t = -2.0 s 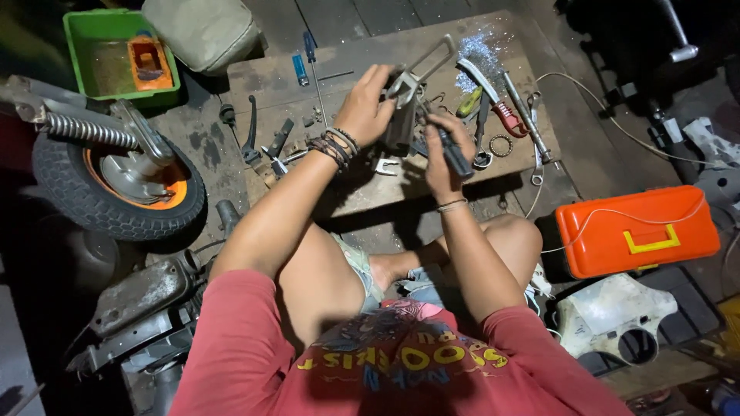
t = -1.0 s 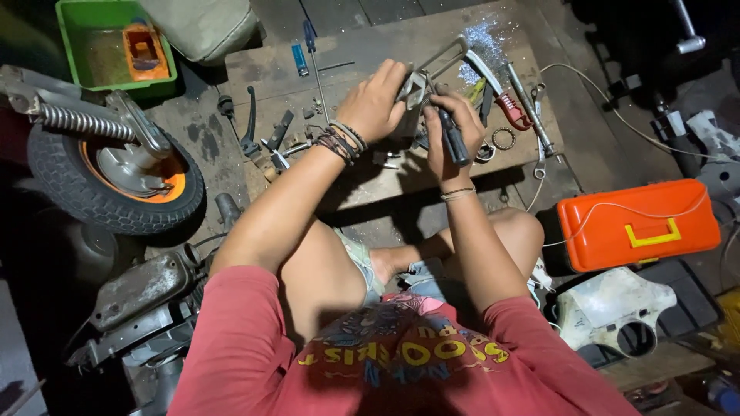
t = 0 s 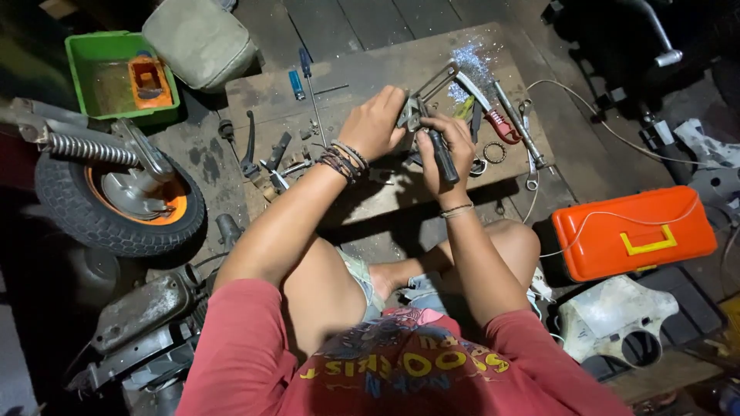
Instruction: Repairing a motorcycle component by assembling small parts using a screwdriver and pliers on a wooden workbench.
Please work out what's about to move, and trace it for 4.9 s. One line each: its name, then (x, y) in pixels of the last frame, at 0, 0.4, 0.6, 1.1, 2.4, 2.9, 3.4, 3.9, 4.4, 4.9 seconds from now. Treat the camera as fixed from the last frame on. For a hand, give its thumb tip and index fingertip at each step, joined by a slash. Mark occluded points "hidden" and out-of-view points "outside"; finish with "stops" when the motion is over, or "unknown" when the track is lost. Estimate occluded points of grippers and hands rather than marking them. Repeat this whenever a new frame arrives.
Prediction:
left hand: (402, 129)/(402, 94) (401, 127)/(400, 90) (401, 125)/(399, 90) (399, 124)/(397, 90) (395, 117)/(393, 82) (405, 124)/(403, 89) stops

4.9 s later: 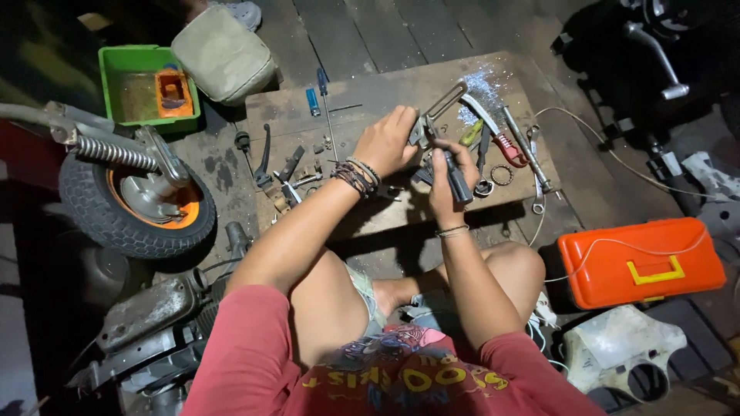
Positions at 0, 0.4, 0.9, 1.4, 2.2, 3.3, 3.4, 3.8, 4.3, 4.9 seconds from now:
black-handled screwdriver: (451, 169) (451, 168) (446, 169) (453, 170) (456, 179) (463, 178) (460, 178) (459, 180) (459, 173) (459, 173)
left hand: (413, 146)/(412, 114) (414, 148)/(412, 117) (415, 149)/(415, 118) (417, 149)/(416, 122) (419, 155)/(420, 125) (423, 149)/(425, 125) (424, 150)/(425, 126) (422, 151)/(422, 123) stops
right hand: (437, 148)/(435, 144) (440, 148)/(439, 144) (435, 150)/(435, 146) (444, 150)/(443, 145) (449, 158)/(447, 154) (458, 157)/(455, 152) (452, 155)/(450, 150) (450, 158)/(449, 154) (453, 153)/(451, 149) (450, 152)/(448, 148)

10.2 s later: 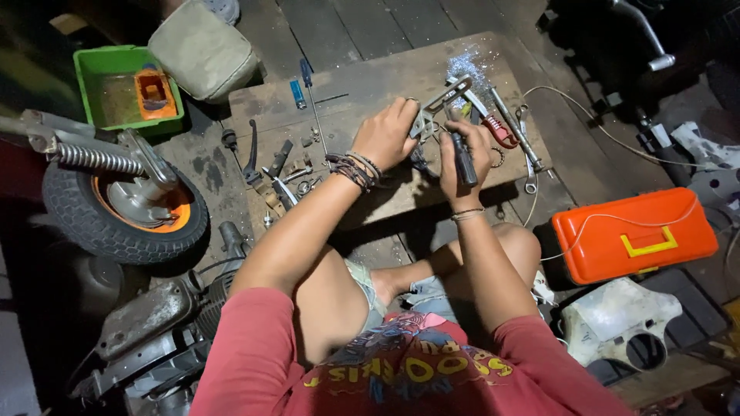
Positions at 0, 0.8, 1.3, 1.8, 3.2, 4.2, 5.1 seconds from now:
black-handled screwdriver: (459, 147) (469, 152) (458, 157) (466, 157) (479, 144) (450, 152) (476, 139)
right hand: (440, 131)/(446, 124) (451, 136)/(454, 126) (438, 145)/(443, 134) (448, 141)/(453, 133) (459, 127)/(467, 116) (434, 140)/(437, 133) (458, 122)/(460, 117)

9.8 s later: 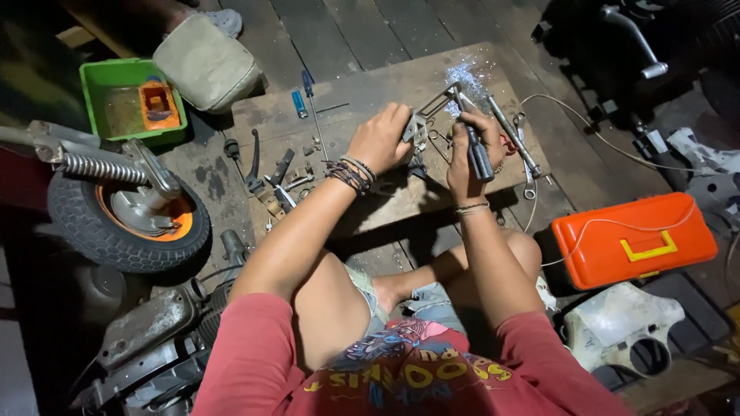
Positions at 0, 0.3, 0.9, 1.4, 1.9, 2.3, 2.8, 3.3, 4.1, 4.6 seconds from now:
black-handled screwdriver: (474, 141) (476, 140) (471, 144) (452, 153) (443, 155) (440, 155) (474, 137) (466, 147) (479, 148) (453, 156)
right hand: (456, 121)/(462, 117) (457, 118)/(463, 115) (455, 122)/(460, 117) (434, 135)/(438, 130) (428, 143)/(432, 139) (424, 143)/(427, 140) (457, 119)/(460, 115) (450, 131)/(456, 127) (463, 131)/(465, 122) (435, 141)/(440, 135)

